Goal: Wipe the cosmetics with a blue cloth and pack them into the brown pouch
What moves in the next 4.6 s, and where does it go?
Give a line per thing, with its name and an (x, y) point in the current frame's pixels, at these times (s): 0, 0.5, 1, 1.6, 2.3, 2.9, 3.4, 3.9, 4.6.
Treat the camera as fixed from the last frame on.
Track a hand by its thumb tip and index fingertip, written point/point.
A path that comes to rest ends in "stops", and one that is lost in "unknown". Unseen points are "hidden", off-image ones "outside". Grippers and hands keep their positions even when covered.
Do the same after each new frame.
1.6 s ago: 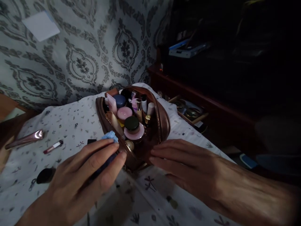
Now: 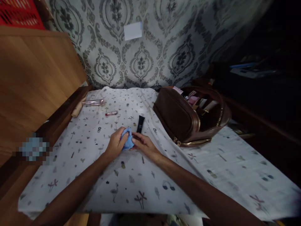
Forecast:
blue cloth: (127, 138) (125, 139) (117, 133) (119, 134) (126, 140) (175, 147) (210, 161) stops
short round black-capped cosmetic: hidden hidden (115, 154) (124, 151) (131, 144) (197, 152) (222, 115) hidden hidden
left hand: (128, 133)/(126, 138) (128, 134)/(127, 131) (117, 125)/(116, 129) (117, 126)/(117, 127) (131, 135)/(129, 132) (173, 145)/(180, 131) (192, 161)/(211, 141) (195, 166)/(211, 141) (198, 165)/(212, 141)
right hand: (131, 139)/(126, 134) (126, 149)/(126, 138) (123, 157)/(123, 147) (119, 161)/(119, 149) (127, 155)/(130, 138) (202, 158)/(204, 136) (227, 117)/(220, 103) (215, 126)/(213, 125) unknown

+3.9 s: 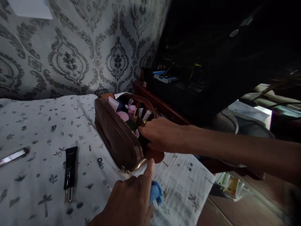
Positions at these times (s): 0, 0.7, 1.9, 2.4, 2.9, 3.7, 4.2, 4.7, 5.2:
blue cloth: (156, 193) (154, 193) hidden (118, 200) (36, 181) (8, 175) (9, 200) outside (47, 223)
small pink lip gloss tube: (14, 156) (14, 156) (14, 156) (14, 156) (14, 156) (30, 162) (37, 180) (59, 202) (66, 201)
brown zippered pouch: (127, 133) (127, 133) (139, 128) (131, 136) stops

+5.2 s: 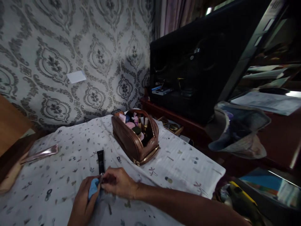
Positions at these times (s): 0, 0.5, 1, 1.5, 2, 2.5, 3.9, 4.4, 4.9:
blue cloth: (94, 188) (90, 193) (87, 196) (87, 200) (96, 198) (138, 175) (102, 185) (102, 185) (108, 185)
small pink lip gloss tube: (101, 181) (99, 183) (98, 180) (98, 183) (110, 177) (149, 163) (108, 199) (120, 181) (118, 193)
left hand: (97, 185)/(99, 179) (95, 181)/(93, 188) (89, 181)/(86, 195) (88, 181)/(87, 195) (100, 176)/(103, 186) (141, 162)/(144, 155) (102, 168)/(102, 177) (103, 174)/(105, 167) (112, 176)/(109, 171)
right hand: (98, 187)/(102, 182) (99, 184)/(103, 179) (99, 178)/(102, 175) (101, 179)/(104, 175) (117, 170)/(113, 166) (155, 154)/(148, 151) (97, 198)/(103, 182) (115, 178)/(113, 170) (110, 188)/(109, 181)

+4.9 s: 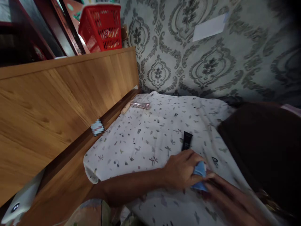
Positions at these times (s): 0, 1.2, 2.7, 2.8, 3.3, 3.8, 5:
blue cloth: (199, 176) (200, 170) (207, 180) (201, 180) (205, 179) (214, 200) (209, 189)
small pink lip gloss tube: (206, 193) (216, 180) (221, 173) (224, 176) (227, 184) (238, 179) (241, 208)
left hand: (214, 176)/(206, 165) (204, 165)/(210, 161) (213, 178)/(220, 185) (206, 168)/(213, 174) (203, 168)/(214, 164) (217, 192)/(236, 200) (216, 172)/(214, 172)
right hand: (203, 182)/(195, 171) (222, 183)/(211, 163) (229, 179)/(218, 168) (230, 178)/(217, 171) (233, 178)/(220, 176) (245, 178)/(227, 172) (244, 191)/(217, 180)

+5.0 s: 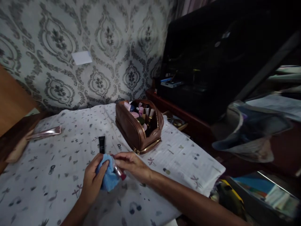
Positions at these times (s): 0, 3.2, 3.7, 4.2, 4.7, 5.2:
blue cloth: (109, 175) hidden hidden (153, 151) (153, 149) (152, 147)
small pink lip gloss tube: (119, 171) (147, 111) (147, 110) (148, 113) stops
right hand: (114, 162)/(111, 163) (149, 112)/(147, 110) (149, 110)/(147, 112) (160, 126)/(155, 127) (166, 140)/(159, 135) (165, 138)/(158, 134)

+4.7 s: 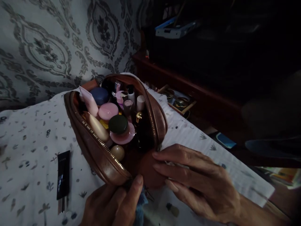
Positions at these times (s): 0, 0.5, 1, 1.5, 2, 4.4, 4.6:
blue cloth: (140, 208) (137, 213) outside (61, 217) (76, 206) (85, 201) (87, 202)
brown zippered pouch: (117, 131) (118, 132) (103, 153) (113, 139) (117, 130) (118, 130) (120, 129)
left hand: (127, 199)/(139, 179) (128, 217)/(138, 184) outside/(60, 217) (85, 223)/(115, 188) (99, 204)/(123, 183) (115, 192)/(125, 180) (116, 194)/(125, 180)
right hand: (169, 176)/(153, 169) (167, 182)/(150, 179) (152, 223)/outside outside/(146, 217) (170, 213)/(155, 207) (124, 164)/(141, 175) unknown

